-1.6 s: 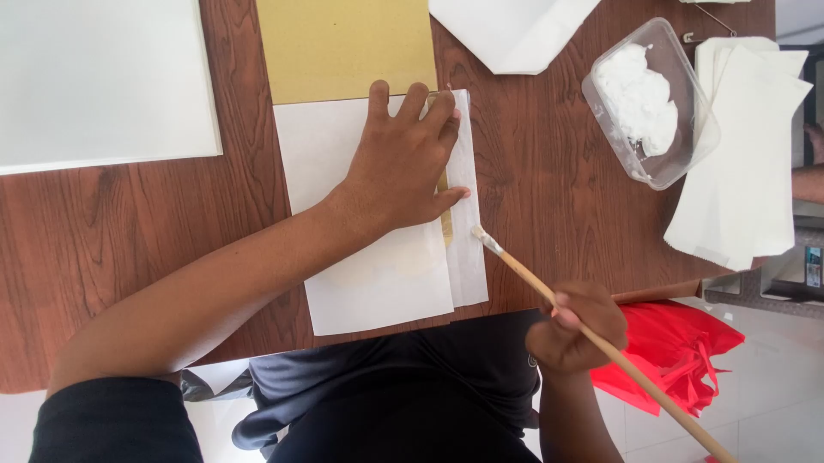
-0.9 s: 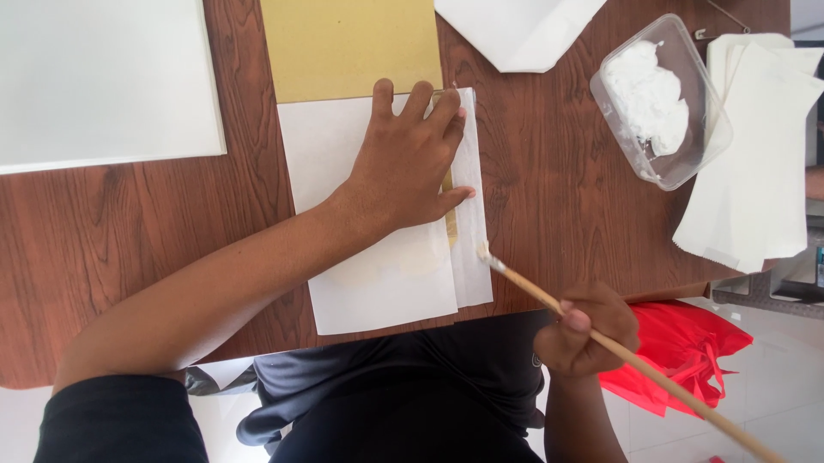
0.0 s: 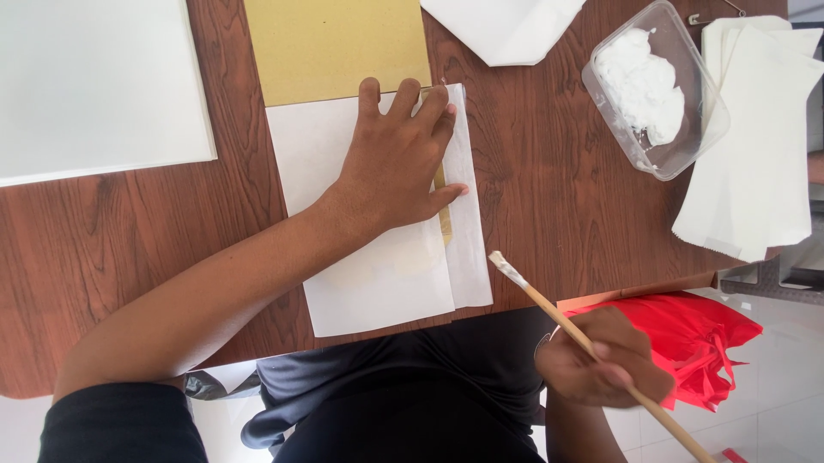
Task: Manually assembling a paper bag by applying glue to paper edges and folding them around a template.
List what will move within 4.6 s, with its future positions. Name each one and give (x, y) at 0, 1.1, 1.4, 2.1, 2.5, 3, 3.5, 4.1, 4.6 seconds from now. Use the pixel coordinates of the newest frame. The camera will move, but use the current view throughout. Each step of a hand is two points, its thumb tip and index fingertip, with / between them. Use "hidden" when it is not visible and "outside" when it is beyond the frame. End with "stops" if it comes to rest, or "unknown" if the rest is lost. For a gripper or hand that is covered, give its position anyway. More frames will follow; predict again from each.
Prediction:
wooden glue brush: (605, 363) (618, 379) (629, 363) outside (719, 25) (684, 28) stops
left hand: (462, 190)/(439, 113) (462, 189)/(441, 111) (461, 189)/(440, 111) (464, 157)/(451, 113) (445, 104)/(443, 71) (431, 99)/(444, 90) (451, 105)/(420, 112) (401, 77)/(397, 90) (376, 150)/(373, 136)
right hand: (635, 373)/(612, 354) (616, 360)/(600, 356) (596, 334)/(571, 337) outside (697, 25)/(727, 19) (714, 68)/(747, 49) (487, 337)/(473, 324) (448, 308)/(469, 283) (456, 302)/(462, 304)

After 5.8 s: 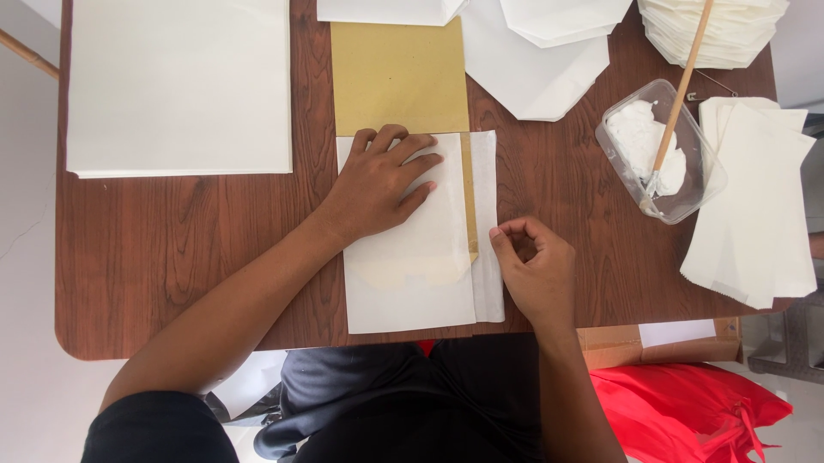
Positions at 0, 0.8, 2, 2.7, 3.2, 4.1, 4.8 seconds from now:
left hand: (427, 184)/(436, 162) (429, 187)/(436, 162) (429, 185)/(437, 159) (430, 185)/(435, 161) (429, 185)/(435, 161) (434, 182)/(459, 159) (430, 181)/(449, 168)
right hand: (496, 228)/(496, 237) (472, 232)/(471, 237) (459, 234)/(460, 241) (453, 239)/(456, 244) (469, 255)/(460, 240) (467, 302)/(456, 235) (474, 320)/(460, 261)

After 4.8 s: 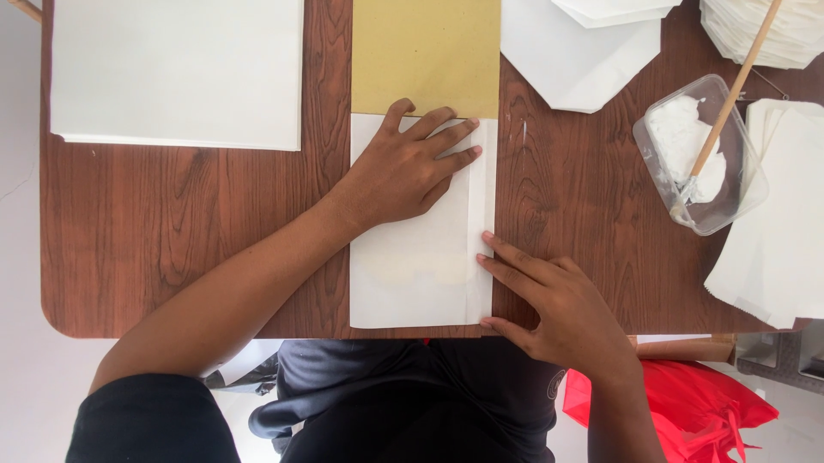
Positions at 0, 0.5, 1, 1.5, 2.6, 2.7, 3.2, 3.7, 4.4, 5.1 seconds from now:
white paper bag sheet: (422, 221) (422, 220) (424, 221) (423, 222) (421, 226) (421, 226) (422, 233) (424, 239) (422, 259) (422, 216)
left hand: (450, 171)/(471, 158) (466, 180)/(473, 152) (464, 179)/(475, 154) (466, 186)/(474, 153) (474, 225)/(472, 139) (474, 218)/(470, 140) (461, 201)/(467, 168) (418, 340)/(429, 293) (380, 303)/(408, 281) (387, 265)/(426, 237)
right hand: (485, 323)/(476, 260) (459, 368)/(462, 311) (481, 344)/(477, 304) (477, 373)/(474, 350) (467, 340)/(470, 318) (465, 336)/(472, 315) (480, 326)/(481, 314) (489, 318)/(485, 314) (477, 345)/(473, 346) (461, 289)/(467, 256)

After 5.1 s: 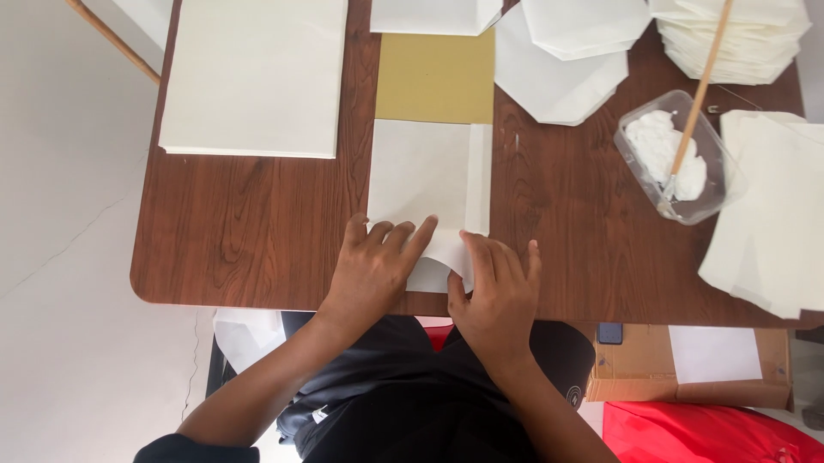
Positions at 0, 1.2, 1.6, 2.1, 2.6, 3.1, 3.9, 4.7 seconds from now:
white paper bag sheet: (429, 206) (424, 188) (423, 187) (423, 185) (426, 187) (424, 186) (432, 182) (433, 182)
yellow-brown cardboard template: (435, 91) (414, 88) (410, 87) (410, 85) (411, 86) (407, 84) (415, 79) (420, 82)
left hand: (400, 248)/(432, 222) (410, 215)/(420, 200) (408, 204)/(413, 178) (419, 202)/(421, 198) (412, 200)/(417, 185) (412, 201)/(422, 182) (417, 202)/(426, 171) (414, 185)/(417, 167)
right hand: (462, 271)/(464, 235) (462, 205)/(463, 168) (459, 200)/(462, 165) (459, 204)/(461, 179) (460, 198)/(458, 183) (441, 209)/(445, 182) (462, 207)/(440, 186) (457, 210)/(442, 185)

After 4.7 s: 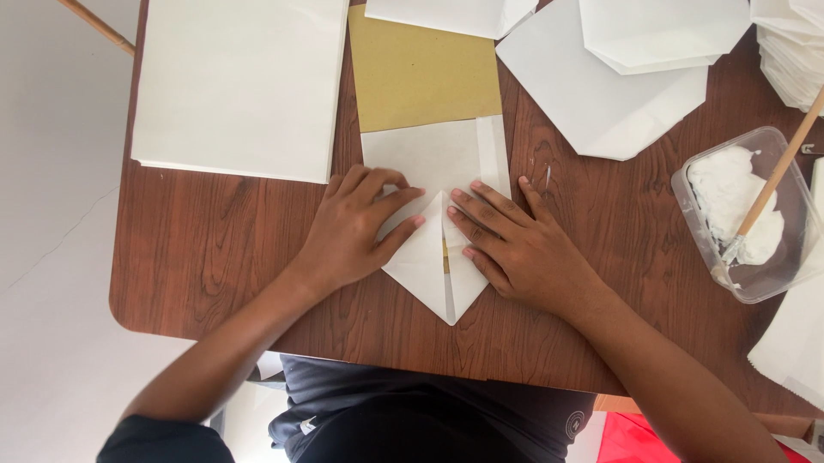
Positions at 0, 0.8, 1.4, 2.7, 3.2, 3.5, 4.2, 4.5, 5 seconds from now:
white paper bag sheet: (438, 215) (458, 234) stops
yellow-brown cardboard template: (427, 87) (458, 110) stops
left hand: (414, 219)/(419, 194) (452, 223)/(450, 227) (451, 225)/(447, 227) (443, 222)/(436, 223) (441, 220)/(447, 215) (441, 218)/(452, 210) (438, 228)/(450, 217) (450, 254)/(450, 215) (452, 249)/(452, 215)
right hand: (464, 250)/(448, 217) (476, 232)/(474, 237) (470, 226)/(473, 228) (465, 218)/(469, 222) (469, 217)/(473, 216) (470, 218)/(471, 215) (484, 271)/(475, 271) (481, 270)/(478, 264) (473, 285)/(475, 264)

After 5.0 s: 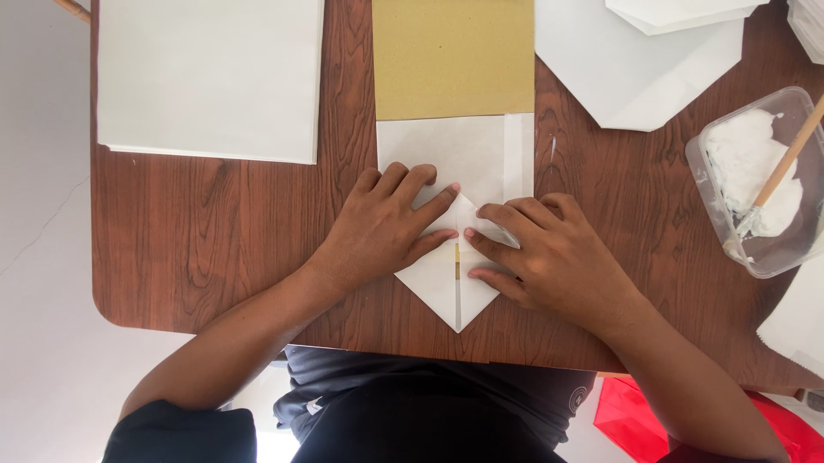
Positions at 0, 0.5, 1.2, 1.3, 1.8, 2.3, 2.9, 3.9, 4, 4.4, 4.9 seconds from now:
wooden glue brush: (791, 154) (791, 154) (791, 154) (791, 154) (791, 154) (791, 154) (791, 154) outside outside outside outside
left hand: (452, 232)/(451, 194) (456, 234)/(460, 183) (454, 404)/(469, 311) (453, 404)/(471, 319) (455, 401)/(468, 327) (460, 398)/(465, 330) (450, 263)/(468, 188) (442, 248)/(465, 183) (441, 248)/(464, 182) (438, 234)/(461, 180) (433, 226)/(461, 179)
right hand: (476, 269)/(477, 246) (471, 285)/(477, 248) (465, 285)/(477, 234) (467, 284)/(477, 234) (466, 285)/(476, 233) (466, 279)/(474, 235) (477, 274)/(475, 234) outside (814, 96)/(820, 117) outside outside

